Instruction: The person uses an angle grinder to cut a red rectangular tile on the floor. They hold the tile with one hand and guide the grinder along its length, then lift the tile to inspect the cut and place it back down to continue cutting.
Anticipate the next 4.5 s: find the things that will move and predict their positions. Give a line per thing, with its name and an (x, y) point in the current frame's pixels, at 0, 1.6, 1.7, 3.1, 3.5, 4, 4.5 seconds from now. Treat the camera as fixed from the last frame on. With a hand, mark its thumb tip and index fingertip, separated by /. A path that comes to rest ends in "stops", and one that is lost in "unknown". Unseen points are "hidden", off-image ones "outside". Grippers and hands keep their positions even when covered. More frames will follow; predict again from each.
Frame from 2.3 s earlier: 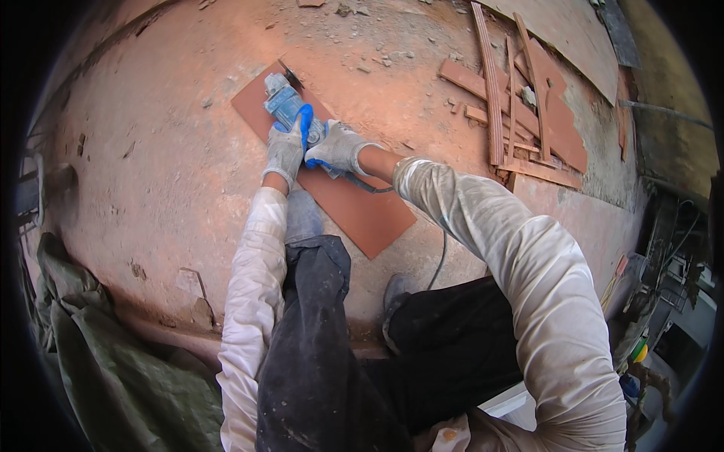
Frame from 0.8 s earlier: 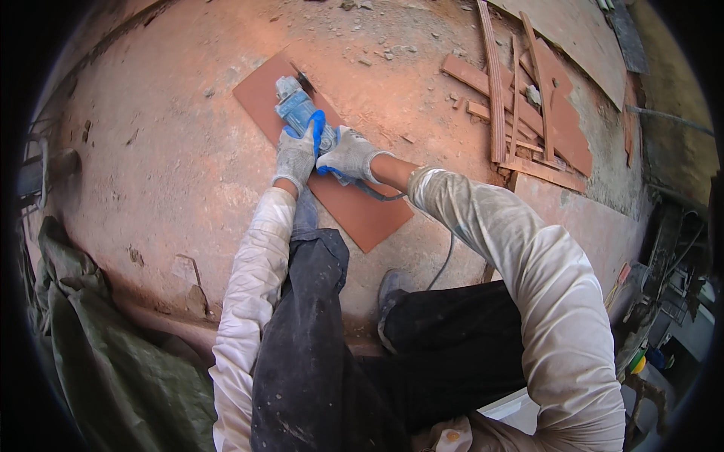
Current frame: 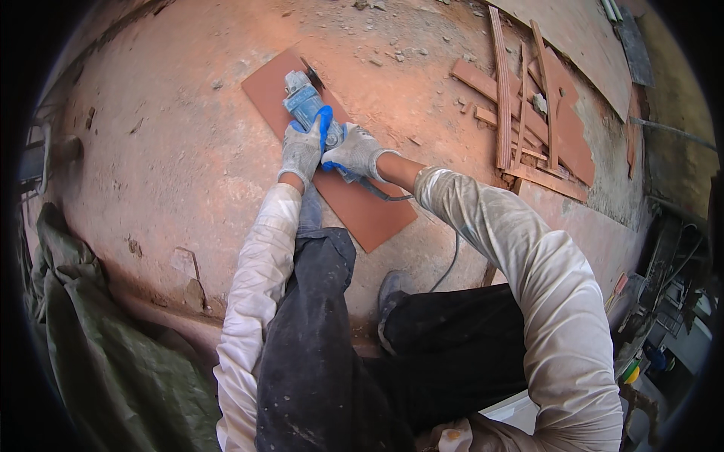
blue angle grinder: (309, 107) (314, 121) (313, 121) (322, 130) (323, 131) (326, 134) (328, 139)
left hand: (327, 111)/(311, 125) (336, 124)/(313, 138) (336, 124)/(314, 138) (342, 136)/(326, 145) (346, 136)/(329, 146) (352, 140)/(331, 148) (358, 141)/(328, 150)
right hand: (323, 165)/(341, 149) (330, 180)/(347, 161) (330, 180)/(348, 161) (339, 187)/(355, 171) (341, 189)/(357, 173) (344, 193)/(360, 175) (346, 195)/(363, 179)

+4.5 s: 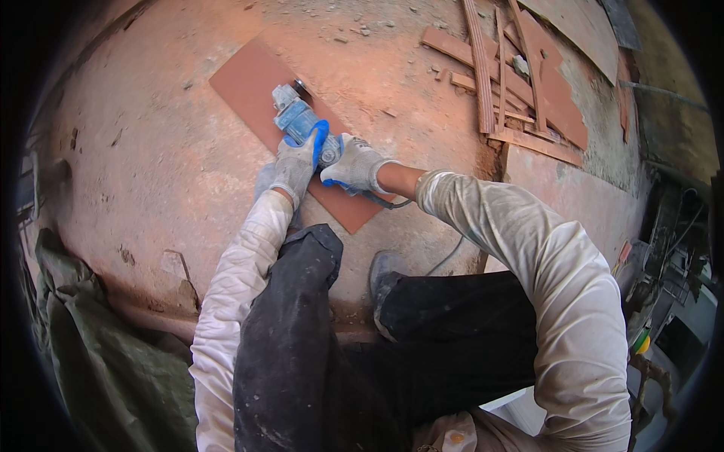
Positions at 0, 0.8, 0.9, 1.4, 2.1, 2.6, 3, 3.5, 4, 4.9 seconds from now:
blue angle grinder: (300, 122) (307, 130) (308, 130) (305, 126) (307, 129) (312, 133) (313, 128) (282, 148) (313, 132) (313, 136)
left hand: (328, 119)/(303, 134) (335, 134)/(315, 146) (335, 134)/(316, 146) (330, 128)/(314, 140) (335, 131)/(317, 144) (337, 137)/(314, 150) (338, 136)/(314, 137) (312, 172)/(302, 161) (328, 149)/(324, 139) (328, 146)/(327, 143)
right hand: (323, 176)/(340, 159) (331, 187)/(347, 168) (332, 188)/(347, 168) (330, 182)/(345, 162) (331, 188)/(348, 167) (335, 190)/(350, 170) (336, 188)/(345, 159) (327, 225)/(332, 176) (338, 191)/(348, 169) (337, 190)/(346, 175)

